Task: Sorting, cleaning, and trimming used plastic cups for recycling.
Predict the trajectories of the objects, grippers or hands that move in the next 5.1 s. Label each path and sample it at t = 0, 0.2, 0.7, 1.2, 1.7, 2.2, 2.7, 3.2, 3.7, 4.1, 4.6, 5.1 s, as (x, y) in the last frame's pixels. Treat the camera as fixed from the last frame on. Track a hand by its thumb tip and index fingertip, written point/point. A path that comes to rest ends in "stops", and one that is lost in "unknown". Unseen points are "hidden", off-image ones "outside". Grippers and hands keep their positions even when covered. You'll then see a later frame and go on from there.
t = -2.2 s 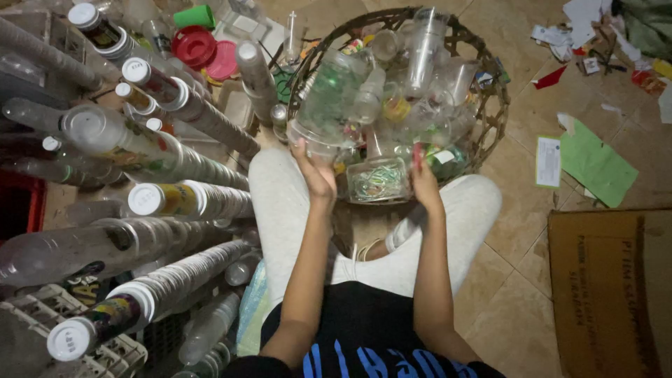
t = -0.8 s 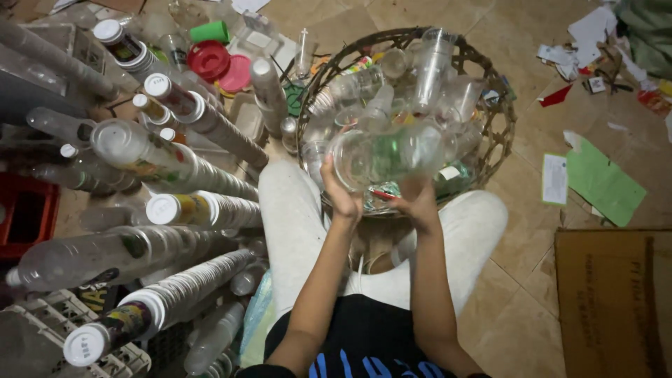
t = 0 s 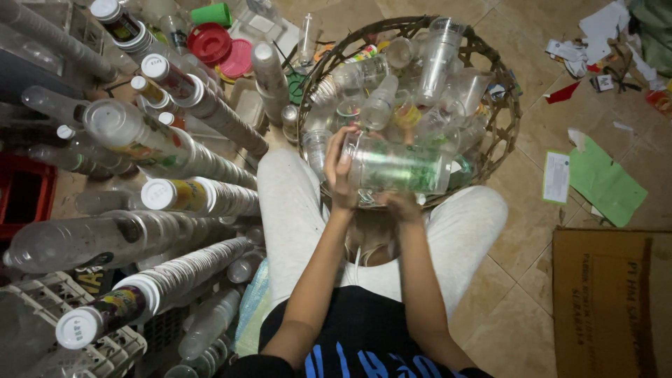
stack of clear plastic cups with green print: (395, 166) (389, 164) (380, 150) (365, 130) (370, 125) (364, 131) (374, 137) (385, 123) (366, 132) (391, 124) (409, 110) (402, 115)
left hand: (349, 153)/(354, 123) (361, 163)/(349, 129) (328, 162)/(322, 104) (344, 129)/(364, 128) (373, 119)/(377, 116) (364, 116)/(361, 116) (379, 129)/(363, 126) (411, 167)/(382, 135) (401, 172)/(388, 148) (408, 166)/(368, 123) (397, 144)/(366, 122) (378, 131)/(364, 125)
right hand: (386, 196)/(385, 195) (446, 197)/(472, 131) (368, 173)/(401, 125) (370, 160)/(419, 124) (385, 159)/(416, 132) (381, 164)/(406, 135) (384, 177)/(415, 153) (411, 155)/(420, 139) (399, 167)/(407, 143) (410, 168)/(421, 149) (391, 163)/(410, 154) (381, 143)/(400, 136)

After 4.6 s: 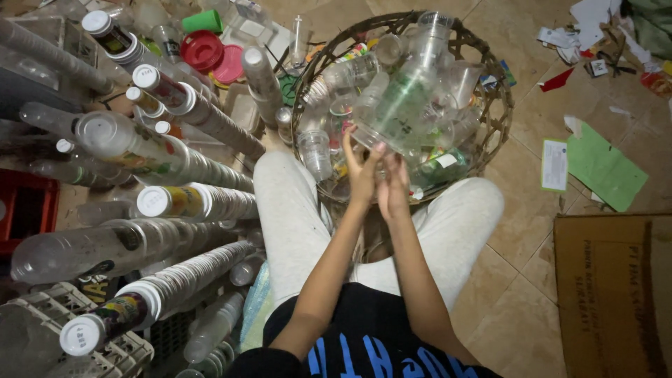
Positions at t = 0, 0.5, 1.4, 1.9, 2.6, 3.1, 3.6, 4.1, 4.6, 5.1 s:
stack of clear plastic cups with green print: (397, 107) (392, 113) (403, 123) (400, 123) (389, 145) (371, 146) (379, 132) (379, 126) (422, 102) (419, 89)
left hand: (385, 142)/(354, 122) (368, 129)/(355, 125) (389, 138)/(368, 130) (360, 129)/(348, 108) (387, 126)/(388, 108) (380, 138)/(376, 123) (366, 159)/(370, 122) (368, 155)/(376, 127) (338, 81)/(338, 67) (336, 67)/(342, 48)
right hand: (382, 161)/(402, 151) (372, 142)/(391, 134) (374, 143)/(398, 137) (401, 142)/(423, 140) (364, 158)/(383, 107) (354, 162)/(371, 129) (369, 169)/(372, 128) (371, 169)/(377, 132) (406, 140)/(427, 94) (405, 125)/(432, 79)

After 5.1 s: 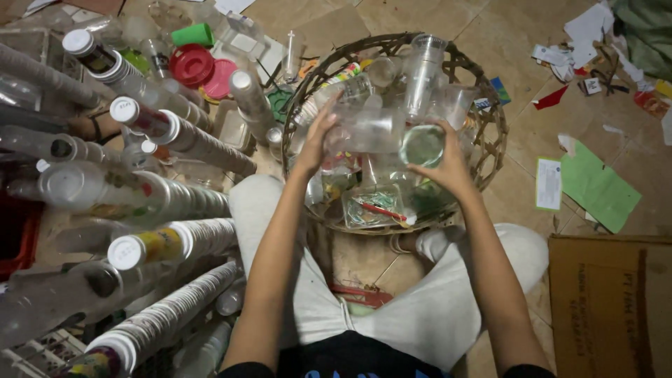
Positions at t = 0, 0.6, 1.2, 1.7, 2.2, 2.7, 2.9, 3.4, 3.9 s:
stack of clear plastic cups with green print: (422, 149) (435, 172) stops
red utility knife: (382, 211) (382, 211) (382, 211) (369, 204) (372, 202) (387, 192) (392, 177) (392, 181) (397, 175)
plain clear plastic cup: (362, 130) (364, 145) (376, 147) (346, 121) (347, 118) (338, 116) stops
left hand: (335, 116)/(341, 91) (363, 136)/(351, 99) (393, 169)/(375, 124) (368, 143)/(334, 98) (371, 142)/(336, 98) (362, 135)/(322, 93) (362, 134)/(324, 93) (365, 136)/(328, 93) (360, 132)/(324, 92)
right hand: (406, 169)/(434, 122) (391, 184)/(415, 125) (358, 191)/(391, 139) (371, 204)/(378, 200) (378, 208)/(381, 200) (390, 201)/(379, 188) (388, 190)/(383, 179) (391, 191)/(389, 178) (405, 188)/(397, 171)

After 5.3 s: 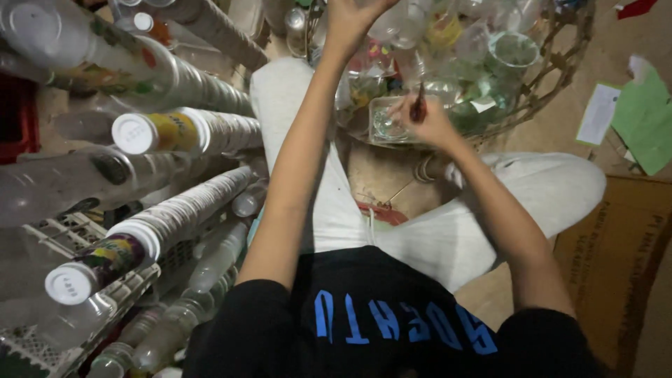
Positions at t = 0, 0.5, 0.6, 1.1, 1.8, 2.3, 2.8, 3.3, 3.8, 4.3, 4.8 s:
red utility knife: (419, 108) (367, 175) (368, 174) (434, 110) (511, 97) (504, 110) (636, 212) (497, 148) (447, 137) (485, 130) (488, 115)
plain clear plastic cup: hidden hidden hidden outside (452, 5) (405, 3) (415, 4) (408, 9) (411, 39) (415, 48) (403, 27)
right hand: (400, 109)/(401, 116) (341, 198)/(365, 187) (342, 191)/(364, 186) (406, 108)/(414, 107) (512, 101)/(533, 37) (505, 139)/(532, 65) outside (521, 157)/(552, 87) (436, 151)/(430, 119) (471, 144)/(473, 111) (475, 121)/(477, 100)

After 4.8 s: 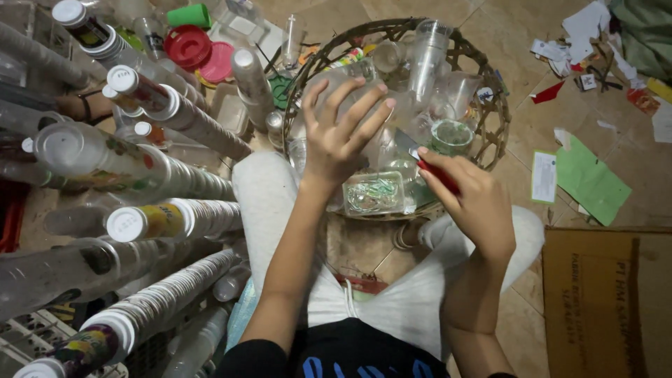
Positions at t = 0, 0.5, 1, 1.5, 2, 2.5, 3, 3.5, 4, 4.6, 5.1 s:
red utility knife: (433, 170) (424, 158) (432, 161) (428, 153) (430, 157) (439, 158) (435, 160) (432, 158) (423, 154) (418, 157) (413, 168)
plain clear plastic cup: (355, 113) (366, 110) (378, 119) (382, 126) (376, 125) (380, 126) (377, 128) (383, 138) (374, 112) (404, 103) (356, 107)
left hand: (383, 113)/(397, 102) (382, 112)/(398, 96) (385, 125)/(395, 96) (379, 143)/(387, 96) (389, 137)/(371, 92) (395, 145)/(370, 93) (390, 148)/(371, 94) (387, 164)/(381, 105) (385, 142)/(352, 69) (360, 98)/(395, 105) (317, 108)/(377, 94)
right hand: (424, 176)/(422, 160) (417, 162)/(417, 149) (422, 166)/(423, 155) (418, 156)/(416, 147) (417, 162)/(417, 149) (424, 162)/(425, 149) (420, 161)/(419, 147) (421, 164)/(423, 140) (412, 159)/(406, 139) (406, 163)/(403, 138) (400, 176)/(394, 145)

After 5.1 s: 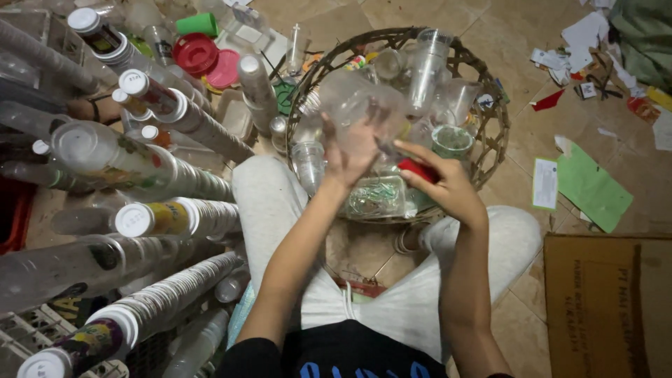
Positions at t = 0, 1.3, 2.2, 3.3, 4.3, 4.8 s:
red utility knife: (415, 169) (392, 158) (394, 150) (401, 152) stops
plain clear plastic cup: (359, 108) (329, 108) (337, 109) (340, 106) (348, 104) (346, 105)
left hand: (320, 109)/(380, 96) (297, 107)/(334, 88) (308, 106)/(344, 85) (315, 113)/(342, 78) (326, 114)/(352, 77) (328, 112)/(349, 81)
right hand: (401, 177)/(396, 146) (381, 161)/(377, 136) (384, 156)/(380, 133) (394, 158)/(391, 126) (395, 156)/(395, 124) (388, 155)/(388, 124)

